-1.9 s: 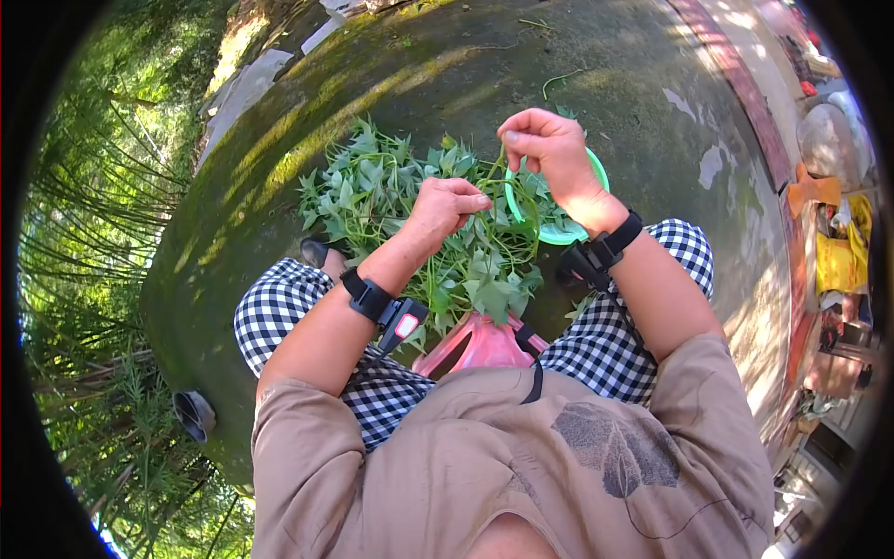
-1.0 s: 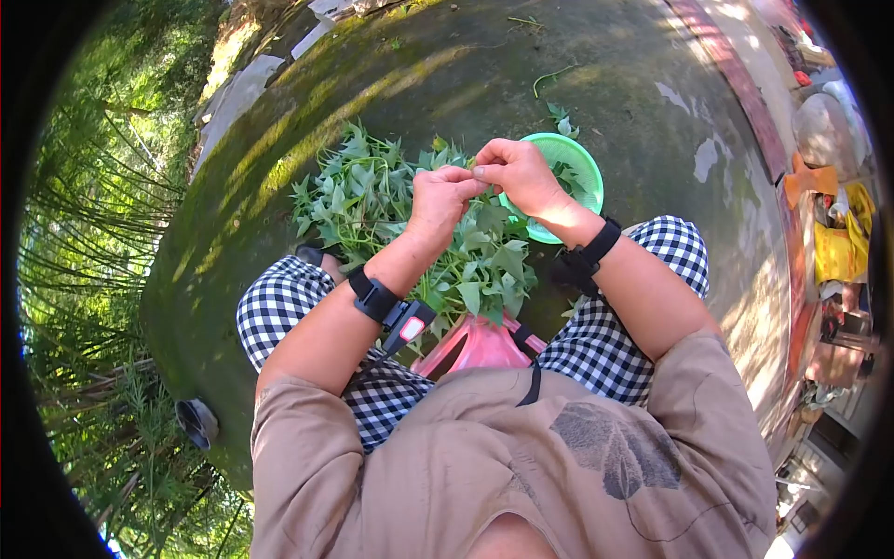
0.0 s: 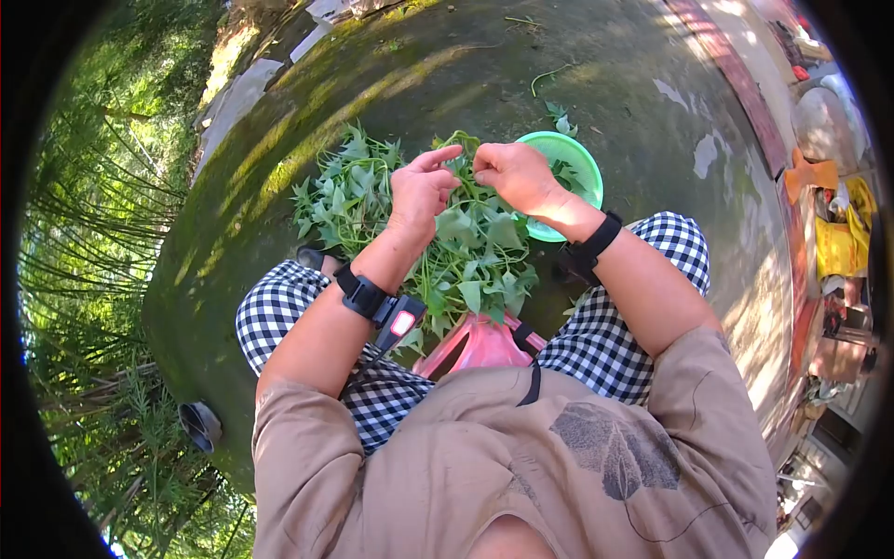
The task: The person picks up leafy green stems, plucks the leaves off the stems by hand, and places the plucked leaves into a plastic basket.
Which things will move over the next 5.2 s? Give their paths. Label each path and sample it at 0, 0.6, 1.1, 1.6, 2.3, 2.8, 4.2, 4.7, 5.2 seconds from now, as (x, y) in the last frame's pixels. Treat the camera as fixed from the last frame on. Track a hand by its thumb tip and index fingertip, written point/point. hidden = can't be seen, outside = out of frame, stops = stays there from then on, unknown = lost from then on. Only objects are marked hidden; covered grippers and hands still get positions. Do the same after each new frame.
long green vine stem: (455, 157) (460, 167) (405, 173) (439, 153) (444, 141) (436, 160) (458, 204) (458, 209) (451, 200)
left hand: (455, 178)/(459, 152) (460, 182)/(461, 184) (386, 188)/(388, 186) (428, 172)/(431, 170) (444, 152)/(448, 161) (430, 162)/(434, 170) (464, 207)/(458, 208) (468, 209)/(461, 211) (465, 193)/(458, 198)
right hand: (479, 175)/(482, 168) (478, 156)/(480, 158) (585, 137)/(588, 129) (458, 160)/(450, 161) (463, 139)/(455, 144) (542, 77)/(530, 72) (482, 178)/(476, 178) (487, 140)/(483, 139) (520, 166)/(524, 160)

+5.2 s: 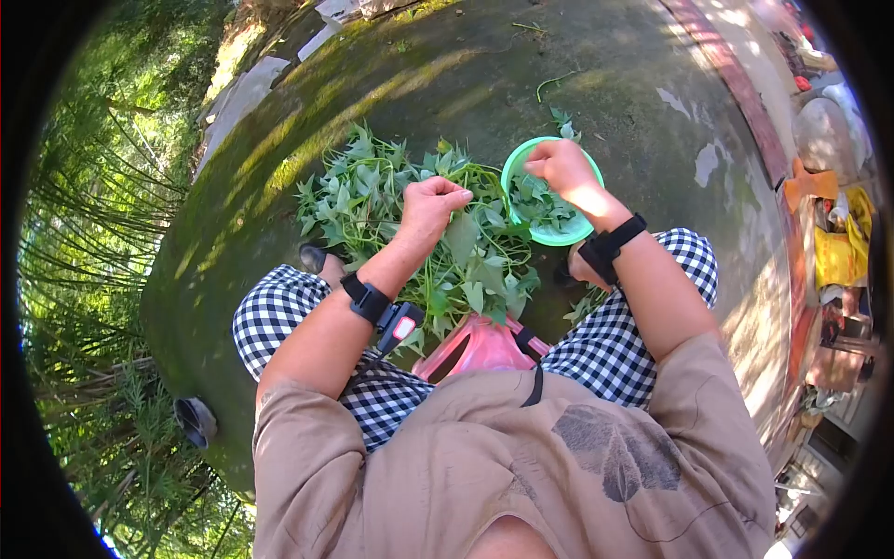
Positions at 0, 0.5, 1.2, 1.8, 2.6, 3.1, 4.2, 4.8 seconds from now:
long green vine stem: (458, 200) (451, 159) (460, 170) (452, 146) (466, 167) (476, 167) (434, 207) (445, 214)
left hand: (472, 193)/(465, 198) (453, 174)/(451, 167) (465, 185)/(468, 186) (442, 161)/(449, 159) (458, 183)/(455, 177) (469, 188)/(464, 183) (443, 200)/(434, 196) (474, 198)/(470, 201)
right hand: (528, 168)/(531, 162) (490, 175)/(495, 170) (500, 143)/(501, 146) (492, 174)/(492, 167) (483, 169)/(473, 165) (484, 169)/(478, 174) (511, 117)/(504, 118) (487, 144)/(483, 143)

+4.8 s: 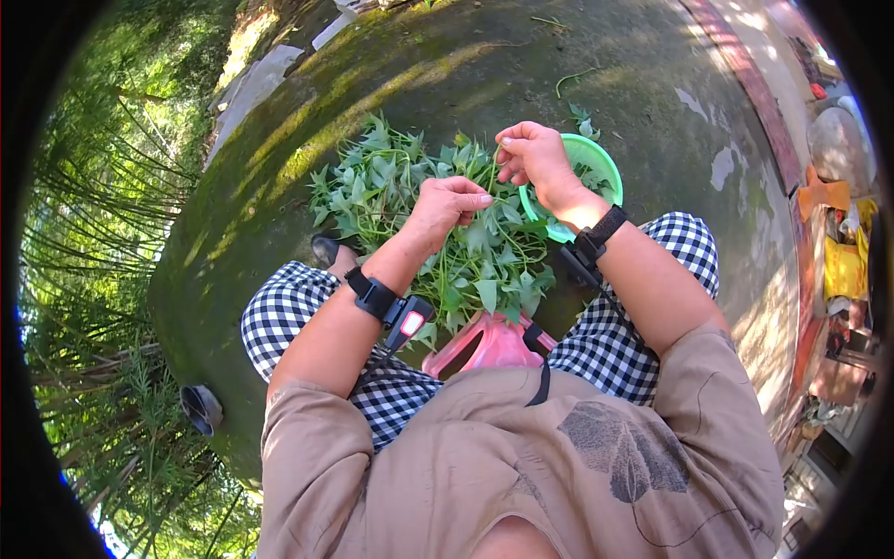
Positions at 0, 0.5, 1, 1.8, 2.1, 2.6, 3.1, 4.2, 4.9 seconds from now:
long green vine stem: (461, 212) (463, 213) (464, 211) (475, 188) (484, 179) (470, 188) (474, 178) (441, 184) (485, 173)
left hand: (490, 197)/(486, 200) (480, 203)/(477, 204) (483, 197)/(477, 202) (490, 180)/(488, 174) (495, 182)/(499, 174) (469, 185)/(471, 188) (466, 176)/(468, 174) (440, 183)/(447, 171) (488, 184)/(486, 185)
right hand: (505, 143)/(500, 142) (495, 189)/(495, 184) (557, 117)/(551, 116) (512, 171)/(513, 172) (504, 185)/(507, 185) (560, 132)/(560, 137) (525, 170)/(524, 165) (602, 82)/(591, 80) (534, 118)/(528, 112)

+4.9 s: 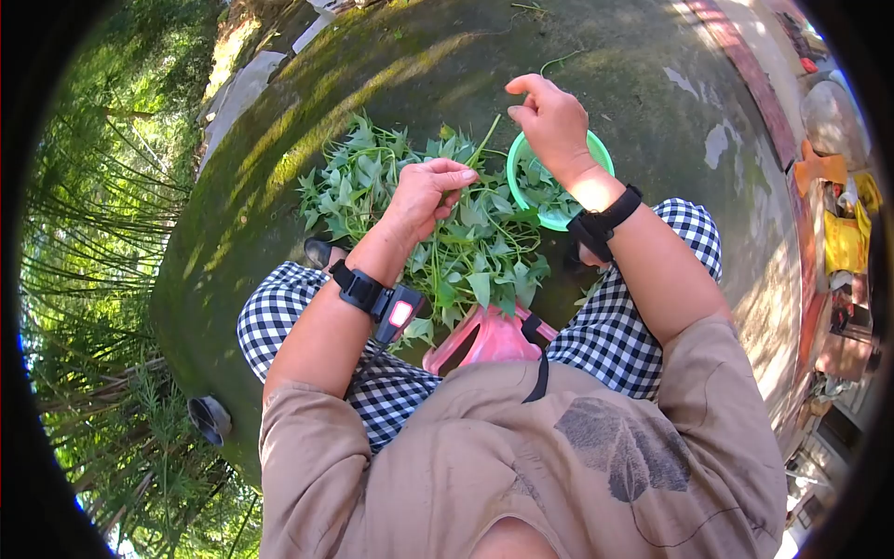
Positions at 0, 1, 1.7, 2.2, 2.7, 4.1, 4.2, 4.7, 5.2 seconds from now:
long green vine stem: (468, 165) (458, 188) (465, 169) (464, 166) (436, 187) (571, 91) (597, 76) (650, 151) (663, 145)
left hand: (472, 175)/(470, 177) (461, 187)/(464, 189) (473, 164)/(476, 161) (465, 172)/(472, 171) (439, 174)/(445, 176) (397, 226)/(399, 218) (395, 239)/(398, 226) (408, 257)/(404, 257) (405, 241)/(403, 233)
right hand: (513, 104)/(507, 98) (568, 94)/(563, 100) (493, 148)/(497, 145) (478, 169)/(484, 171) (548, 101)/(549, 107) (583, 202)/(582, 210) (606, 172)/(607, 184) (683, 104)/(665, 95) (532, 146)/(529, 142)

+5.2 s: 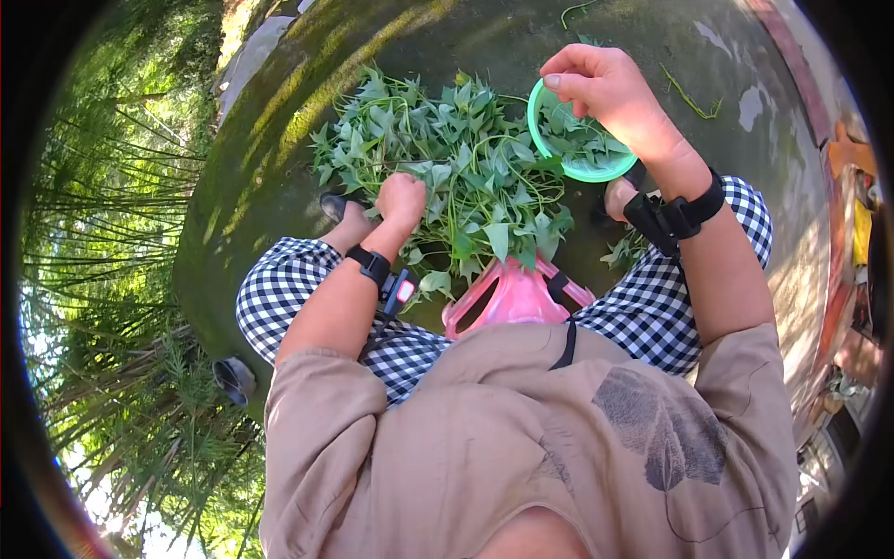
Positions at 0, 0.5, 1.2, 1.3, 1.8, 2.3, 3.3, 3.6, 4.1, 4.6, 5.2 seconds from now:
leafy green vine stem: hidden (453, 217) (390, 98) (424, 82) (464, 63) (371, 74) (430, 18) (416, 9) (448, 41) (457, 75) (426, 48)
left hand: (418, 193)/(416, 185) (463, 201)/(455, 200) (398, 96)/(389, 100) (431, 88)/(431, 87) (429, 82)/(423, 69) (368, 70)/(383, 73) (370, 67)/(371, 54) (365, 61)/(367, 70) (422, 74)/(425, 69) (416, 89)/(419, 91) (417, 80)/(408, 82)
right hand: (549, 82)/(547, 79) (547, 105)/(548, 98) (505, 103)/(509, 84) (470, 123)/(467, 77) (504, 65)/(494, 69) outside (540, 15)/(525, 18) (526, 27)/(517, 35) (470, 65)/(459, 58) (484, 81)/(484, 71) (453, 53)/(448, 44)

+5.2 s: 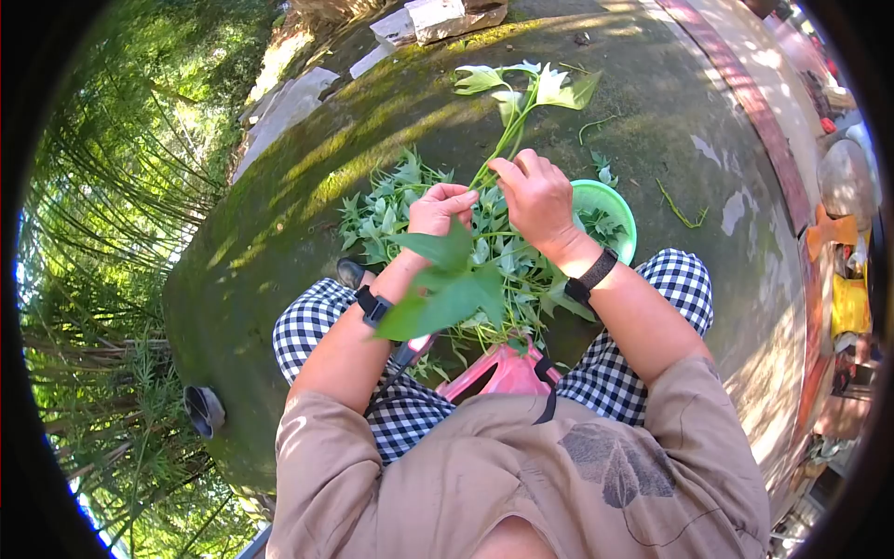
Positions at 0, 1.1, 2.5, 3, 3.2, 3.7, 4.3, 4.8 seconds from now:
leafy green vine stem: (486, 170) (479, 176) (480, 210) (486, 254) hidden hidden hidden hidden
small leaf stalk: hidden hidden hidden (570, 159) (543, 181) (513, 205) (565, 179) (512, 207)
left hand: (473, 192)/(465, 191) (469, 196)/(467, 201) (471, 223)/(470, 227) (459, 270)/(453, 253) (512, 220)/(511, 203) (509, 213)/(504, 215) (490, 225)/(484, 227) (510, 212)/(503, 214)
right hand: (505, 181)/(504, 174) (474, 215)/(477, 215) (503, 188)/(501, 188) (602, 124)/(594, 125) (573, 146)/(568, 146) (530, 200)/(526, 195) (591, 157)/(585, 156) (516, 206)/(516, 204)

